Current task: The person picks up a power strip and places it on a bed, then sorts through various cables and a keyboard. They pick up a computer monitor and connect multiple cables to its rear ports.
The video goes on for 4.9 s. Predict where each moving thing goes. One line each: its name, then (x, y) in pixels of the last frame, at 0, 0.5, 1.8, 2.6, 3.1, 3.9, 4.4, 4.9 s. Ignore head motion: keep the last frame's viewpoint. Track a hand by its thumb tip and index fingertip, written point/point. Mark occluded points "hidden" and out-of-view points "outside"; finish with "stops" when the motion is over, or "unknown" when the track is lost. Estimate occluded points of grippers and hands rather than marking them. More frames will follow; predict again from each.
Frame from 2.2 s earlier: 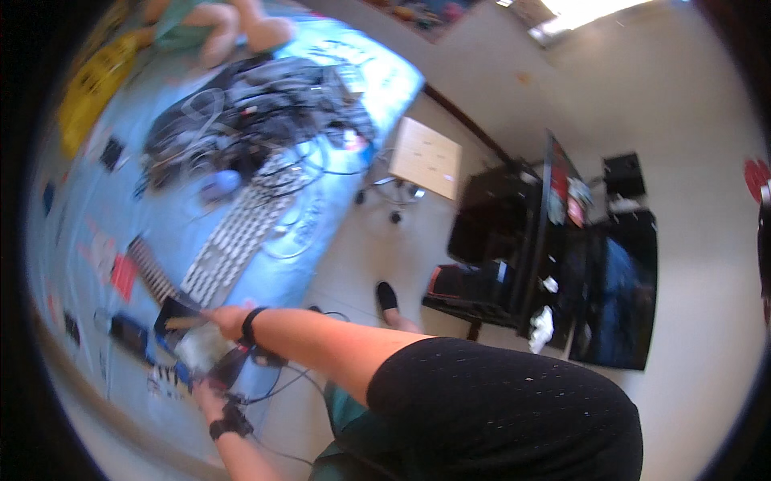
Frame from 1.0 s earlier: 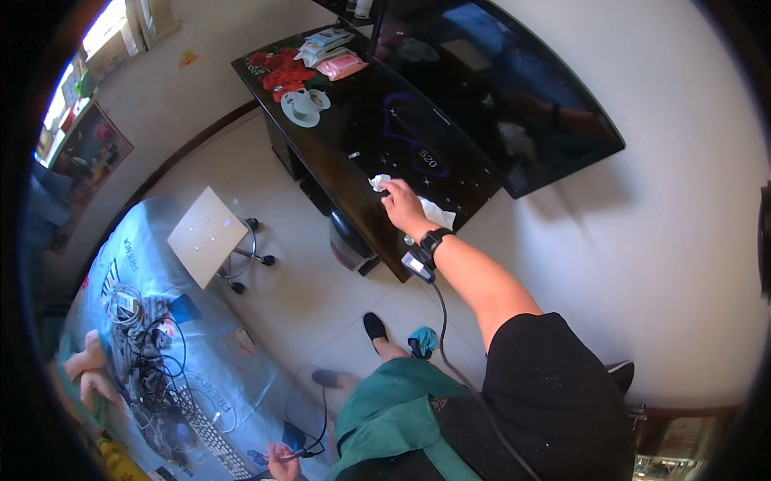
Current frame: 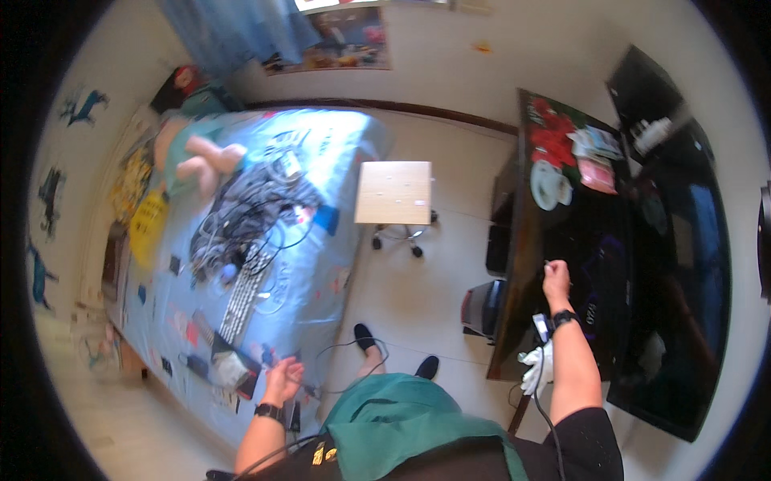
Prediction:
black VGA cable with blue plugs: (355, 343) (329, 327) (277, 362) (299, 365) (358, 334) (426, 315) (456, 290) (343, 350)
white gloves: (536, 367) (536, 367) (536, 367) (536, 367) (536, 367) (565, 325) (554, 327) (422, 294)
small USB stick: (547, 262) (408, 279) (236, 317) hidden hidden hidden hidden hidden
left hand: (284, 361)/(291, 359) (276, 346)/(285, 344) (275, 402)/(278, 396) (268, 388)/(271, 388) (296, 296)/(297, 299) (346, 276)/(355, 279) (361, 279)/(367, 281) (286, 359)/(294, 358)
right hand: (546, 267)/(549, 266) (414, 282)/(414, 279) (241, 316)/(249, 326) (262, 301)/(268, 292) (506, 294)/(523, 280) (566, 328)/(566, 320) (557, 327)/(551, 316) (433, 285)/(423, 282)

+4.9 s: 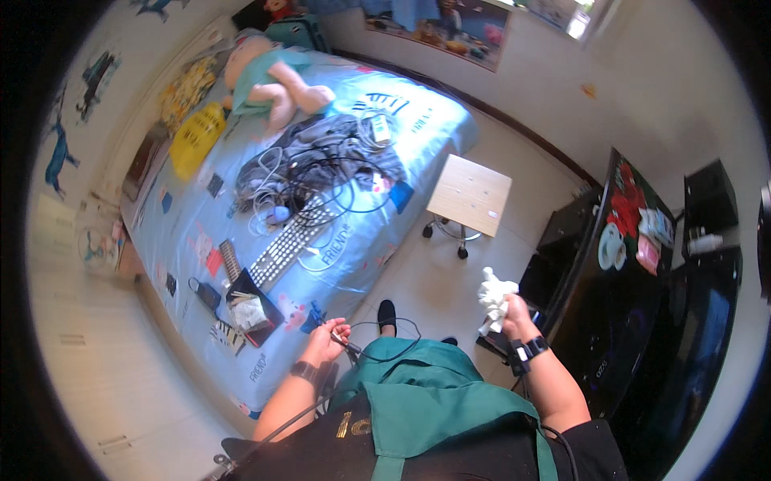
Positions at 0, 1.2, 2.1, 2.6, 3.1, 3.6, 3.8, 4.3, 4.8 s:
black Great Wall monitor: (693, 361) (693, 361) (693, 361) (693, 361) (693, 361) (693, 361) (693, 361) (662, 391) (659, 350)
black VGA cable with blue plugs: (398, 321) (391, 298) (541, 372) (508, 408) (561, 442) (580, 442) (584, 435) (580, 429) (566, 397)
left hand: (338, 316)/(346, 317) (337, 241)/(344, 243) (540, 351)/(528, 364) (530, 391)/(524, 398) (660, 390)/(649, 414) (655, 451)/(656, 433) (639, 464)/(653, 447) (657, 438)/(651, 431) (662, 386)/(650, 390)
right hand: (499, 292)/(491, 286) (453, 391)/(450, 394) (537, 394)/(533, 381) (548, 418)/(543, 407) (575, 442)/(573, 438) (586, 404)/(578, 404) (580, 400)/(575, 401) (559, 386)/(562, 376) (550, 340)/(540, 347)

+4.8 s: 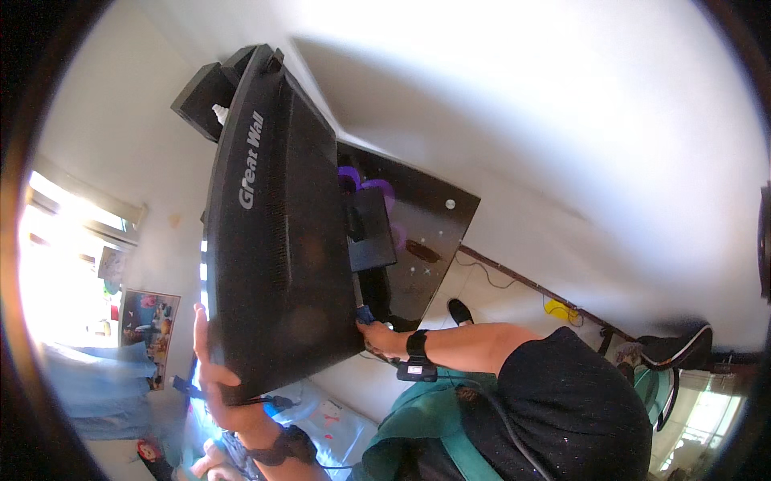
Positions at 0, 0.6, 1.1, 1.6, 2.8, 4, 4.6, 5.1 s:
black Great Wall monitor: (283, 228) (274, 237) (275, 226) (275, 218) (278, 211) (299, 208) (244, 230) (259, 232)
black VGA cable with blue plugs: (379, 358) (280, 430) (342, 365) (356, 343) (367, 240) (375, 275) (348, 292) (348, 297)
left hand: (198, 385)/(231, 372) (170, 382)/(194, 385) (150, 408)/(158, 370) (145, 338)/(159, 299) (349, 279)/(357, 279) (300, 213)/(242, 190) (159, 188)/(137, 186) (159, 371)/(136, 361)
right hand: (355, 325)/(364, 337) (335, 340)/(342, 351) (395, 260)/(384, 266) (408, 244)/(393, 255) (379, 237)/(368, 243) (339, 193)/(337, 197) (332, 207)/(332, 211) (343, 207)/(343, 204)

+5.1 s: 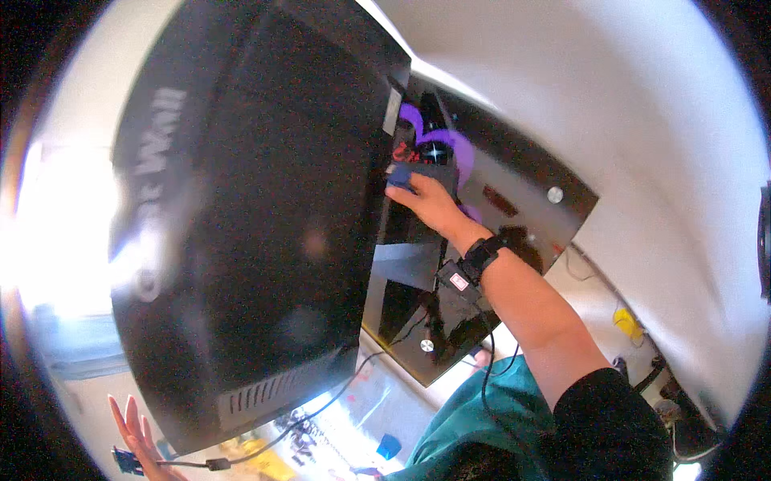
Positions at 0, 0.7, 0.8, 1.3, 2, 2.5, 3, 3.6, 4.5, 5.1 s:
black Great Wall monitor: (259, 228) (290, 246) (302, 251) (332, 272) (346, 368) (324, 396) (346, 353) (376, 355) (418, 342) (411, 352)
black VGA cable with blue plugs: (361, 367) (325, 408) (348, 403) (345, 420) (300, 432) outside (448, 293) (522, 339) (564, 342) (554, 351)
left hand: (132, 440)/(117, 408) (208, 443)/(217, 424) (207, 450)/(208, 423) (211, 480)/(213, 451) outside outside/(263, 480) (285, 445)/(293, 434) (298, 410)/(305, 401) (306, 385)/(313, 381) (310, 375)/(316, 369)
right hand: (387, 195)/(390, 186) (432, 156)/(423, 166) (438, 157)/(427, 168) (434, 198)/(436, 181) (462, 197)/(449, 203) (496, 265)/(481, 254) (511, 224)/(504, 229) (562, 280)/(552, 281) (575, 309)/(586, 300) (556, 345)/(569, 325)

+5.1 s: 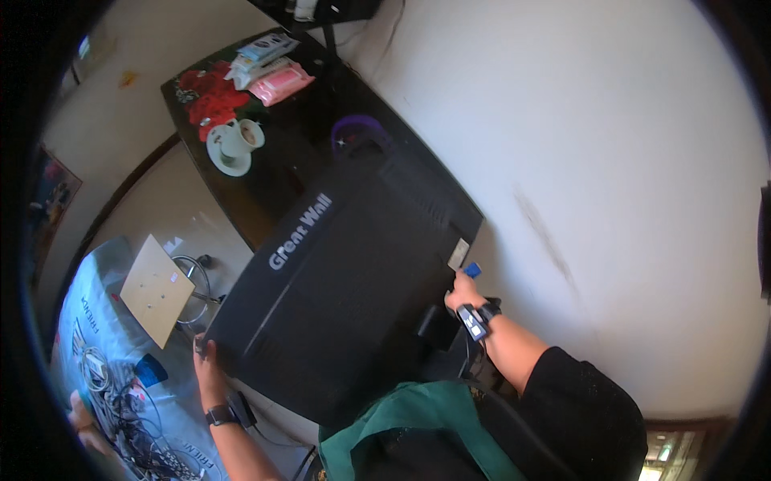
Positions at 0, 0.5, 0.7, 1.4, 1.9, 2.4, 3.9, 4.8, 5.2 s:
black Great Wall monitor: (349, 289) (350, 284) (351, 280) (343, 272) stops
black VGA cable with blue plugs: (472, 271) (470, 270) (471, 271) (382, 393) (478, 379) (479, 337) (394, 356) (402, 355) (402, 356)
left hand: (211, 340)/(213, 336) (200, 329)/(206, 325) (203, 342)/(213, 345) (254, 418)/(257, 414) (336, 438)/(331, 430) (371, 418)/(370, 410) unknown
right hand: (450, 292)/(456, 278) (442, 290)/(451, 273) (438, 283)/(442, 275) (495, 277)/(478, 277) (544, 308)/(527, 307) (506, 306)/(495, 305) (411, 261)/(408, 267) stops

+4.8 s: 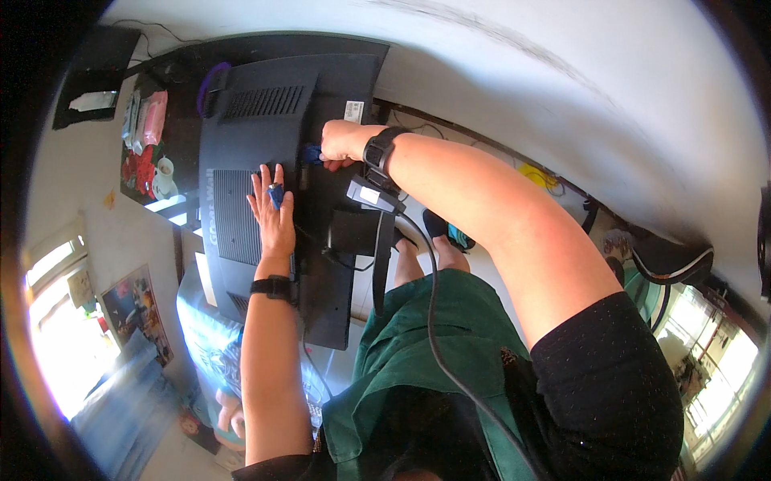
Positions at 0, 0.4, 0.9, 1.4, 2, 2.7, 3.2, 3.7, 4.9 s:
black VGA cable with blue plugs: (349, 266) (350, 267) (347, 257) (318, 248) (312, 242) (314, 242) (322, 255) (365, 273) (366, 271)
left hand: (289, 192)/(280, 166) (287, 194)/(278, 168) (265, 190)/(263, 166) (196, 157)/(195, 153) (198, 149)/(207, 150) (200, 147)/(208, 153) (215, 174)/(213, 155) (288, 227)/(279, 203) unknown
right hand: (321, 157)/(322, 162) (320, 156)/(321, 167) (324, 161)/(336, 137) (336, 161)/(344, 154) (336, 159)/(346, 157) (338, 159)/(349, 157) (343, 147)/(348, 141) (336, 149)/(339, 142) (333, 145)/(336, 137)

